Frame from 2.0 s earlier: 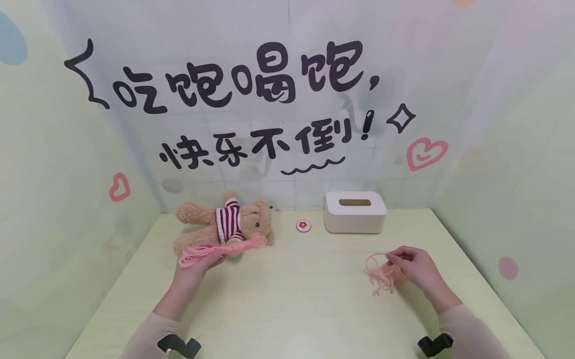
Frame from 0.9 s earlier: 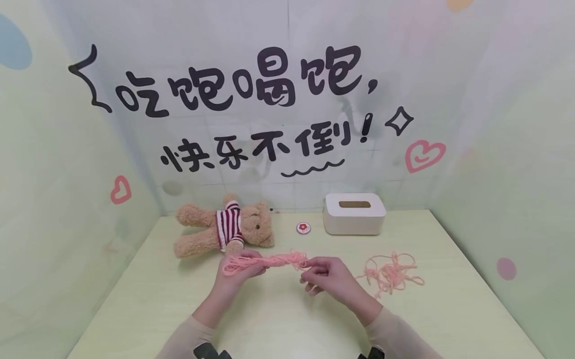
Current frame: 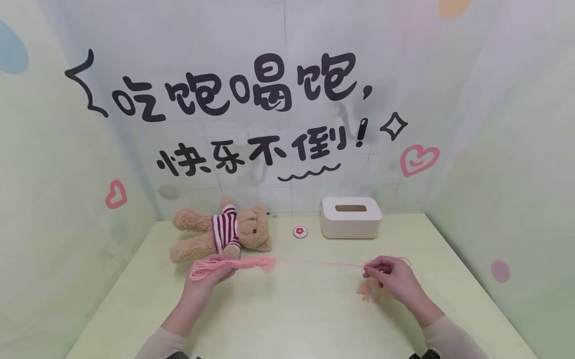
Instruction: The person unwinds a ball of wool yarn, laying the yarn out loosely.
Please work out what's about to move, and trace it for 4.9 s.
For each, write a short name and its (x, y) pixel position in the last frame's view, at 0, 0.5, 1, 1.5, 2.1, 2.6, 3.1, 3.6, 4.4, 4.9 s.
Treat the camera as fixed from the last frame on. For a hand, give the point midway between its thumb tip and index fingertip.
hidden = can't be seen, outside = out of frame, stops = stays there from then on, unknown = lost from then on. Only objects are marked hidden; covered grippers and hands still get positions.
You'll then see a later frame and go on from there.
pink yarn skein: (231, 264) (220, 259) (235, 257) (260, 261) (251, 268) (239, 270) (225, 261) (219, 257) (256, 264) (258, 264)
left hand: (232, 264) (222, 257) (236, 257) (259, 263) (250, 270) (238, 269) (228, 261) (219, 256) (255, 266) (256, 265)
right hand: (368, 270) (396, 269) (365, 264) (304, 275) (346, 274) (384, 275) (403, 275) (418, 274) (315, 273) (313, 277)

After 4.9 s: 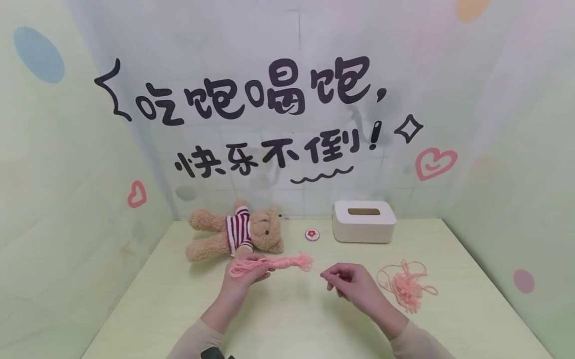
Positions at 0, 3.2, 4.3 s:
pink yarn skein: (270, 264) (248, 260) (268, 264)
left hand: (268, 265) (249, 260) (266, 266)
right hand: (325, 279) (433, 265) (321, 279)

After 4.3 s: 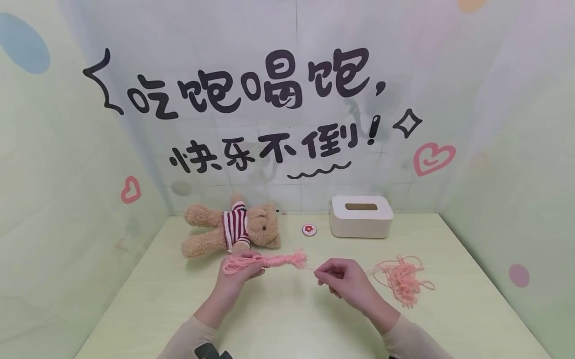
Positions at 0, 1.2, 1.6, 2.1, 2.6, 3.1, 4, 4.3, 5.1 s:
pink yarn skein: (265, 261) (223, 244) (244, 251) (262, 252) (262, 257) (250, 260) (247, 257) (260, 259) (264, 265)
left hand: (263, 263) (224, 242) (246, 250) (260, 252) (260, 257) (250, 259) (248, 258) (259, 261) (262, 263)
right hand: (319, 276) (417, 288) (367, 278) (304, 273) (319, 269) (372, 273) (386, 255) (334, 269) (331, 275)

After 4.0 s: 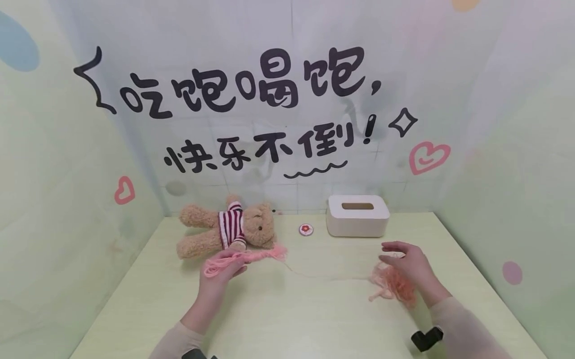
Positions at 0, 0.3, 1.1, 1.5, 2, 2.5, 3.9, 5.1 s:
pink yarn skein: (243, 257) (257, 259) (261, 265) (247, 259) (250, 264) (222, 250) (262, 269) (246, 258)
left hand: (244, 259) (255, 261) (258, 264) (246, 258) (245, 263) (221, 249) (256, 272) (240, 260)
right hand: (382, 254) (331, 268) (327, 275) (364, 276) (389, 269) (424, 273) (333, 268) (361, 260)

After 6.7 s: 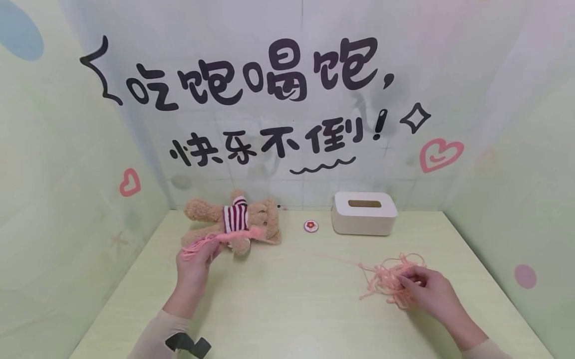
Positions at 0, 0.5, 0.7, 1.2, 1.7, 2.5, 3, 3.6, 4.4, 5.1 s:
pink yarn skein: (222, 238) (248, 253) (259, 257) (268, 261) (239, 249) (234, 244) (267, 250) (241, 251) (223, 245) (268, 267)
left hand: (220, 239) (245, 255) (255, 258) (264, 260) (238, 248) (232, 244) (263, 251) (240, 252) (222, 245) (264, 266)
right hand: (401, 282) (365, 287) (337, 282) (317, 275) (366, 266) (385, 271) (313, 272) (354, 271) (397, 264) (316, 278)

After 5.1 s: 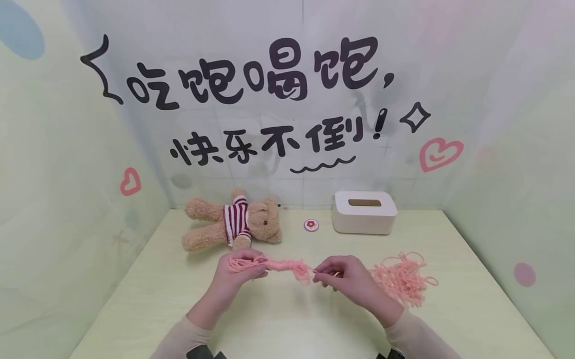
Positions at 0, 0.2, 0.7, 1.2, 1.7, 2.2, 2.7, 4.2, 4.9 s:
pink yarn skein: (269, 265) (261, 264) (230, 249) (237, 247) (270, 262) (274, 266) (250, 258) (263, 263) (239, 259)
left hand: (265, 265) (258, 263) (232, 248) (234, 247) (267, 261) (271, 265) (248, 259) (258, 262) (236, 258)
right hand: (317, 276) (335, 275) (392, 270) (394, 268) (322, 280) (317, 281) (350, 276) (301, 275) (371, 272)

